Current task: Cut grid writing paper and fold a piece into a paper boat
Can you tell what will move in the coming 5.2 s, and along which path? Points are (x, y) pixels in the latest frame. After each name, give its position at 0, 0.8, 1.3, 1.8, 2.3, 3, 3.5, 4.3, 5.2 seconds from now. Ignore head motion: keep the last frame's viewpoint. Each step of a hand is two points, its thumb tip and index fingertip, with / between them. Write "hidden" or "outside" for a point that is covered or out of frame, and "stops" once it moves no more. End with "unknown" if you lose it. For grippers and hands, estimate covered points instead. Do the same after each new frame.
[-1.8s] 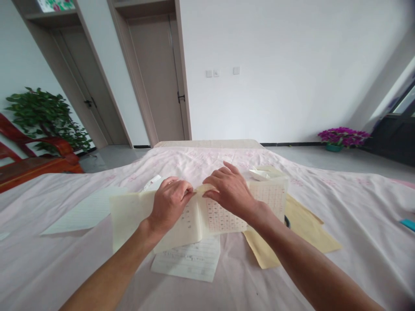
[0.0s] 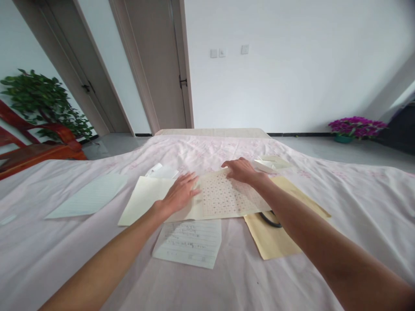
cream grid writing paper booklet: (201, 197) (194, 198) (192, 196) (192, 196) (191, 198) stops
black scissors: (267, 218) (267, 210) (267, 203) (315, 225) (234, 260) (229, 249) (228, 246) stops
left hand: (198, 190)/(198, 180) (177, 219)/(195, 213) (196, 217)/(201, 214) (199, 217)/(203, 212) (198, 217)/(202, 213) (196, 220)/(200, 219) stops
right hand: (228, 175)/(224, 166) (270, 211)/(269, 207) (277, 212)/(275, 206) (307, 248)/(307, 247) (247, 305)/(228, 289) (233, 286)/(226, 280) (235, 280)/(227, 277) (234, 283)/(228, 277) (232, 278)/(225, 274)

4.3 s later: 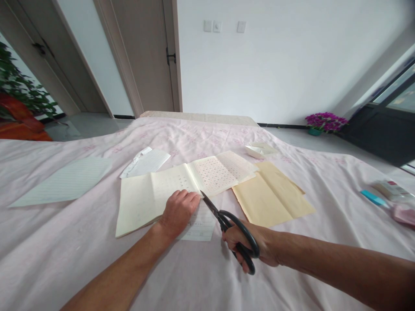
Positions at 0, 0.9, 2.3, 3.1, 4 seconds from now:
cream grid writing paper booklet: (187, 182) (187, 183) (190, 184) (192, 184) (196, 185)
black scissors: (224, 222) (224, 221) (222, 216) (223, 213) (224, 213)
right hand: (232, 250)/(227, 246) (231, 246)/(224, 244) (228, 243)/(221, 238) (229, 238)/(224, 236) (231, 236)/(228, 237)

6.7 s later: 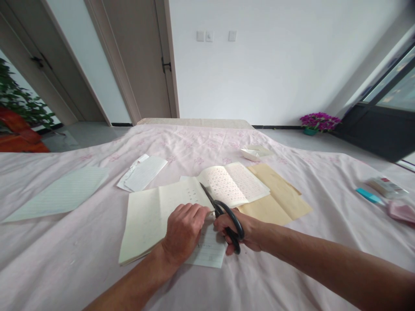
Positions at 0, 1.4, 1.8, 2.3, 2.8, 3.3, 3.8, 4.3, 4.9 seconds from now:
cream grid writing paper booklet: (196, 194) (200, 201) (198, 204) (196, 212) (195, 214) (194, 218) (193, 222) (191, 227) (189, 229)
black scissors: (218, 209) (226, 210) (229, 208) (232, 210) (231, 211) (232, 209) (237, 208) (234, 210) (233, 209)
left hand: (206, 213)/(208, 214) (195, 171)/(189, 177) (197, 174)/(194, 181) (203, 176)/(198, 182) (202, 176)/(199, 182) (204, 176)/(201, 182) (204, 177)/(201, 183) (205, 178)/(201, 185) (204, 179)/(201, 187)
right hand: (219, 231)/(221, 230) (231, 231)/(224, 228) (234, 231)/(230, 230) (239, 234)/(236, 231) (239, 234)/(236, 232) (237, 233)/(234, 230) (245, 234)/(238, 229) (237, 232)/(236, 230) (237, 227)/(242, 228)

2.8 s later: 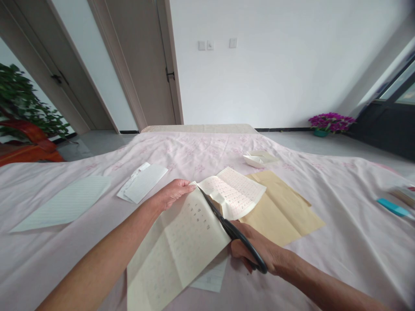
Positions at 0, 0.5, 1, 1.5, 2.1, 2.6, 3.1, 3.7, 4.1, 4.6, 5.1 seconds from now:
cream grid writing paper booklet: (191, 229) (190, 233) (188, 238) (186, 244) (184, 245) (181, 250) (178, 250) (174, 250) (173, 249) (176, 241) (170, 232)
black scissors: (228, 227) (228, 226) (232, 225) (230, 227) (229, 226) (227, 223) (234, 220) (286, 198) (290, 205) stops
left hand: (199, 187)/(196, 193) (200, 188)/(198, 193) (200, 189)/(199, 194) (201, 190)/(198, 196) (200, 191)/(199, 198) (202, 194)/(199, 201) unknown
right hand: (237, 254)/(233, 252) (235, 253)/(231, 250) (242, 256)/(235, 249) (235, 252)/(234, 249) (235, 245)/(240, 248) (230, 238)/(236, 239) (248, 246)/(235, 235) (283, 199)/(287, 201) (216, 222)/(220, 235) (214, 207)/(210, 207) (183, 294)/(180, 266)

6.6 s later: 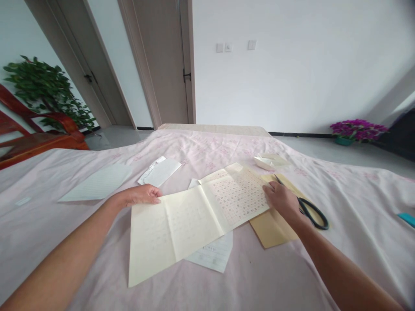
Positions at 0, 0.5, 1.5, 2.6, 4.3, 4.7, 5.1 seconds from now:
cream grid writing paper booklet: (204, 216) (204, 213) (199, 214) (198, 207) (199, 211) (197, 209) (200, 207)
left hand: (161, 204)/(162, 204) (153, 203)/(162, 197) (145, 201)/(151, 192) (204, 215)/(206, 197) (201, 190)/(199, 182) (153, 200)/(155, 190) (209, 216)/(209, 200)
right hand: (266, 187)/(267, 190) (177, 227)/(179, 210) unknown

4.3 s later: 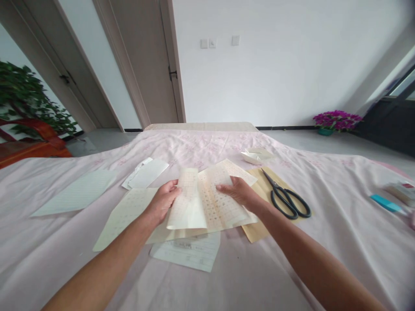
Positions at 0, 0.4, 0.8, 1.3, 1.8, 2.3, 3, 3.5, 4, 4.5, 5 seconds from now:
cream grid writing paper booklet: (185, 212) (186, 209) (187, 207) (188, 208) (190, 207) (187, 213) (189, 213) (190, 212) (188, 209) (185, 219) (184, 221)
left hand: (186, 190)/(184, 182) (138, 205)/(141, 194) (196, 216)/(196, 200) (188, 214)/(187, 198) (186, 195)/(183, 178) (185, 187)/(180, 186) (182, 188)/(181, 189) (181, 185)/(179, 187) (178, 183)/(175, 179) (184, 192)/(188, 186) (183, 200)/(185, 191)

